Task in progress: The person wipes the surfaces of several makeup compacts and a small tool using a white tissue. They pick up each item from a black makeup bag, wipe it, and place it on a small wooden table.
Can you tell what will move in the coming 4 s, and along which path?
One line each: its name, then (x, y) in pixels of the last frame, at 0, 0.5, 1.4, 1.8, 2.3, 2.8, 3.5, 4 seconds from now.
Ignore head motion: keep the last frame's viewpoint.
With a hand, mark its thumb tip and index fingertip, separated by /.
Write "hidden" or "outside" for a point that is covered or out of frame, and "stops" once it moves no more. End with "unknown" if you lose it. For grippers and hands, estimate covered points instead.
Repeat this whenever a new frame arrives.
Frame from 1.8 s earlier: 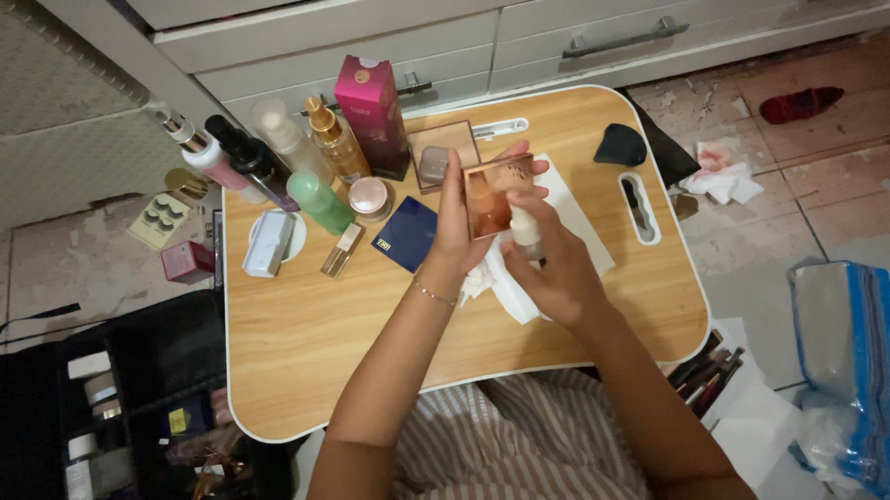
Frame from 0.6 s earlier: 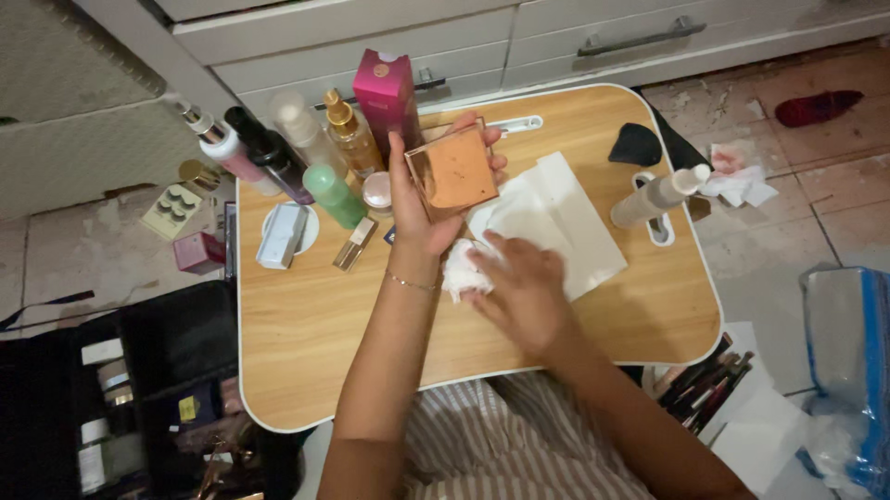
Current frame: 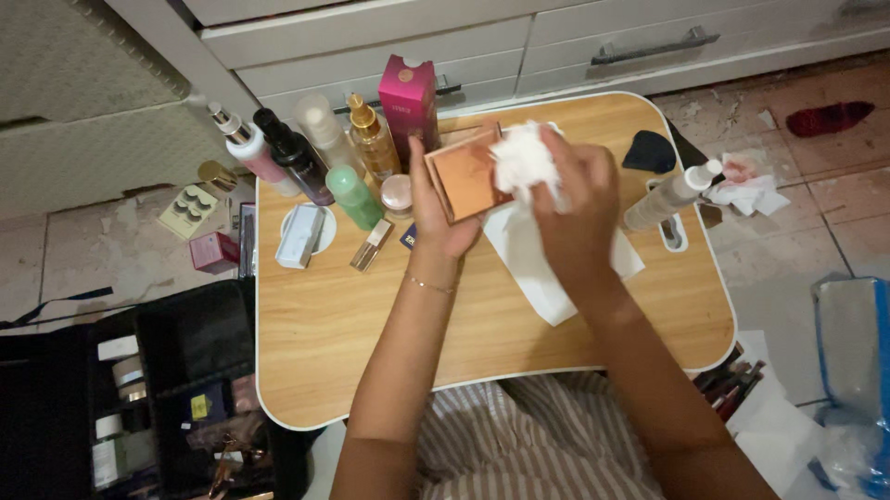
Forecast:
rose-gold square makeup compact: (467, 175) (487, 173) (473, 169) (463, 165) (470, 187) (477, 191) (467, 196) (483, 176)
crumpled white tissue: (524, 161) (476, 212) (471, 207) (460, 198) (487, 169) (495, 146) (479, 163) (449, 178)
left hand: (409, 138)/(486, 126) (436, 144)/(515, 133) (429, 145)/(502, 130) (417, 146)/(489, 131) (428, 146)/(495, 131) (434, 150)/(492, 140) (431, 149)/(486, 138) (445, 166)/(508, 146)
right hand: (542, 184)/(545, 131) (494, 223)/(481, 196) (496, 221)/(478, 184) (485, 216)/(469, 180) (514, 196)/(499, 153) (522, 174)/(511, 133) (506, 188)/(496, 143) (477, 204)/(461, 165)

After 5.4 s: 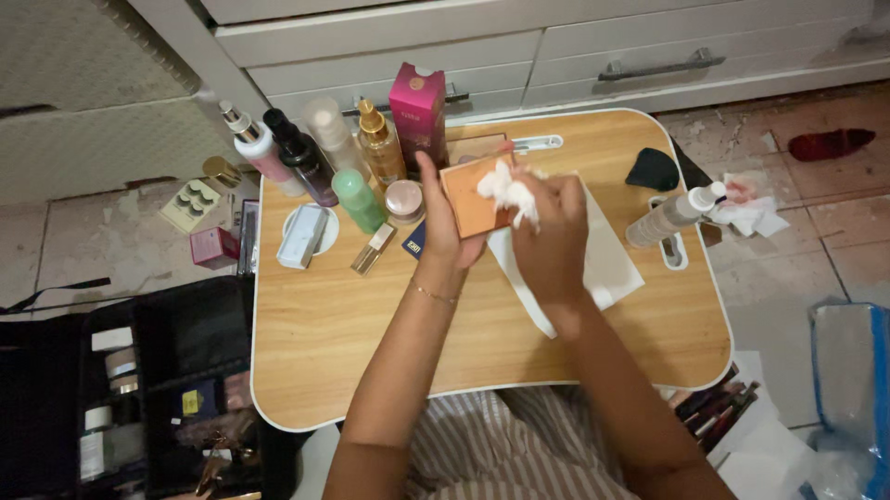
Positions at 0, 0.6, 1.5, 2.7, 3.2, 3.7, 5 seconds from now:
clear spray bottle with white nozzle: (672, 215) (672, 215) (556, 238) hidden (661, 180) (669, 199) (669, 199)
crumpled white tissue: (506, 190) (504, 308) (504, 308) (504, 308) (504, 308) (504, 308) (467, 222)
left hand: (421, 156)/(503, 148) (403, 147)/(501, 132) (419, 156)/(502, 140) (440, 161)/(506, 147) (422, 154)/(510, 144) (420, 150)/(508, 142) (431, 160)/(506, 142)
right hand: (524, 215)/(517, 172) (520, 315)/(514, 277) (537, 244)/(561, 192) (518, 210)/(509, 163) (633, 179)/(688, 146) (635, 209)/(743, 183) (470, 246)/(460, 228)

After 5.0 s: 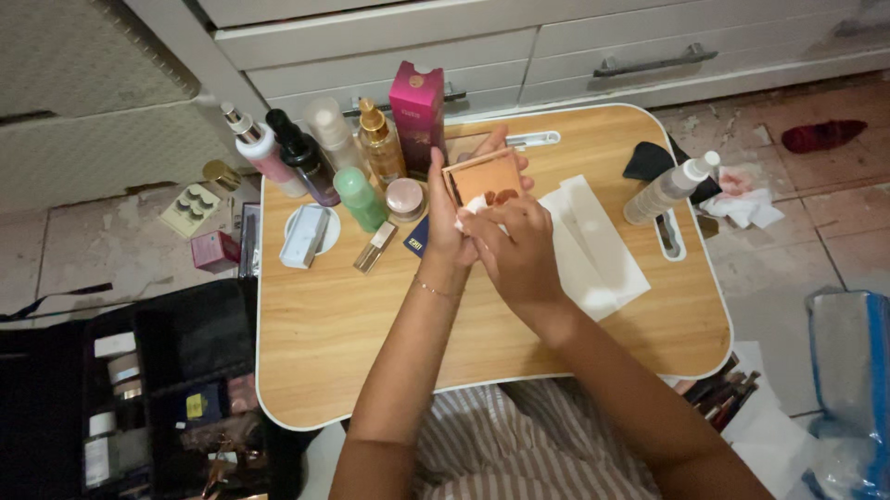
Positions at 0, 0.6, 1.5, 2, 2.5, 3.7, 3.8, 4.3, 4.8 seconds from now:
crumpled white tissue: (471, 211) (479, 187) (492, 250) (513, 191) (523, 197) (520, 164) (521, 182) (523, 196) (529, 203)
left hand: (434, 151)/(508, 132) (456, 157)/(526, 145) (423, 148)/(500, 126) (432, 149)/(499, 132) (424, 147)/(491, 126) (440, 154)/(493, 145) (441, 155)/(504, 143) stops
right hand: (474, 237)/(463, 218) (480, 214)/(474, 193) (489, 252)/(485, 237) (504, 196)/(507, 184) (508, 197)/(514, 185) (508, 167)/(511, 153) (510, 182)/(511, 168) (512, 190)/(515, 176) (513, 198)/(515, 184)

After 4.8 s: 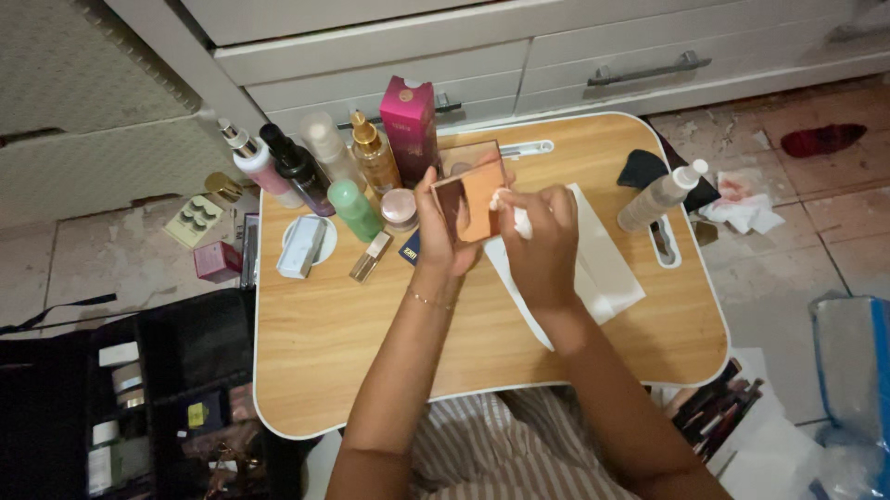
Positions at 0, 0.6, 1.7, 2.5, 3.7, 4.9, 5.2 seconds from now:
crumpled white tissue: (513, 212) (486, 205) (461, 208) (476, 213) (490, 214) (519, 174) (464, 210)
left hand: (426, 166)/(491, 152) (440, 169)/(500, 155) (429, 167)/(512, 158) (429, 165)/(502, 153) (421, 166)/(497, 156) (427, 165)/(497, 151) (431, 164)/(510, 156)
right hand: (499, 207)/(501, 193) (473, 192)/(478, 182) (449, 205)/(451, 188) (466, 203)/(468, 190) (470, 202)/(476, 192) (499, 168)/(506, 162) (453, 201)/(458, 191)

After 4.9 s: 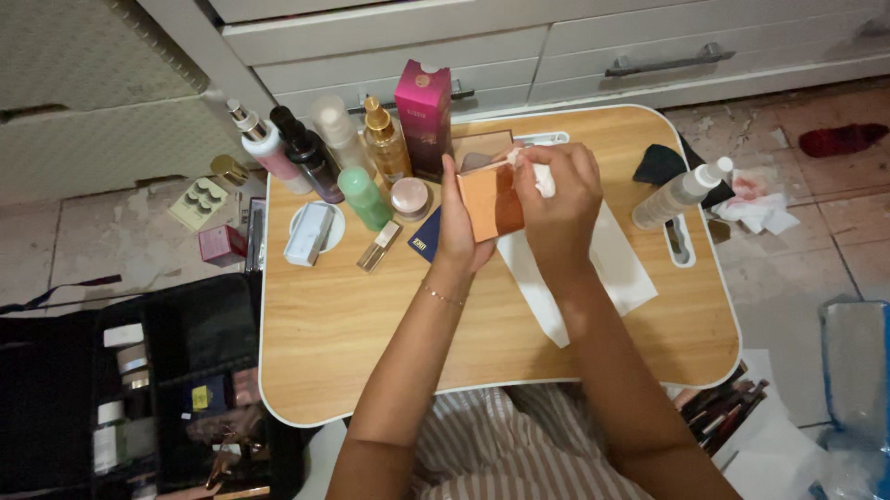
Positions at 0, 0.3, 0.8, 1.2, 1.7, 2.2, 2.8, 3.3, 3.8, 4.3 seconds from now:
rose-gold square makeup compact: (492, 200) (489, 190) (493, 194) (494, 193) (489, 190) (478, 190) (475, 196) (479, 192) (471, 195) (478, 199)
crumpled white tissue: (537, 172) (480, 207) (489, 206) (507, 236) (485, 244) (494, 224) (503, 201) (504, 230) (493, 196) (503, 185)
right hand: (517, 165)/(525, 159) (468, 198)/(474, 188) (475, 201)/(481, 190) (496, 219)/(502, 217) (476, 238)/(480, 226) (485, 209)/(490, 208) (489, 195)/(498, 189) (484, 226)/(488, 220) (476, 189)/(479, 178) (492, 178)/(498, 168)

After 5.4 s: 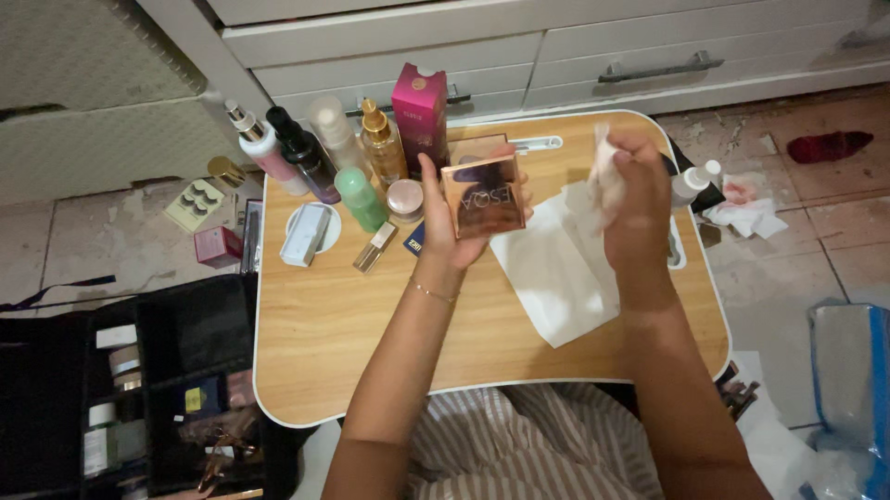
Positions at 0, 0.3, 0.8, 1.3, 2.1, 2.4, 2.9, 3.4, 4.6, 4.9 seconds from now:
rose-gold square makeup compact: (484, 197) (472, 204) (473, 188) (479, 198) (480, 201) (483, 190) (482, 194) (492, 223) (516, 261) (516, 261)
crumpled white tissue: (605, 167) (471, 173) (485, 227) (505, 188) (475, 177) (483, 219) (529, 196) (534, 233) (768, 230) (708, 220)
left hand: (416, 156)/(509, 149) (422, 161)/(507, 151) (405, 160)/(493, 148) (429, 160)/(504, 152) (442, 160)/(510, 151) (424, 156)/(499, 147) (425, 160)/(474, 160) (468, 195)/(467, 209) (320, 243)/(312, 245) (280, 269)/(266, 275)
right hand: (611, 160)/(607, 156) (484, 197)/(478, 172) (508, 237)/(495, 219) (515, 212)/(503, 193) (488, 206)/(475, 186) (496, 242)/(483, 225) (498, 194)/(498, 170) (504, 223)/(503, 240) (741, 218)/(749, 221) (683, 215)/(687, 223)

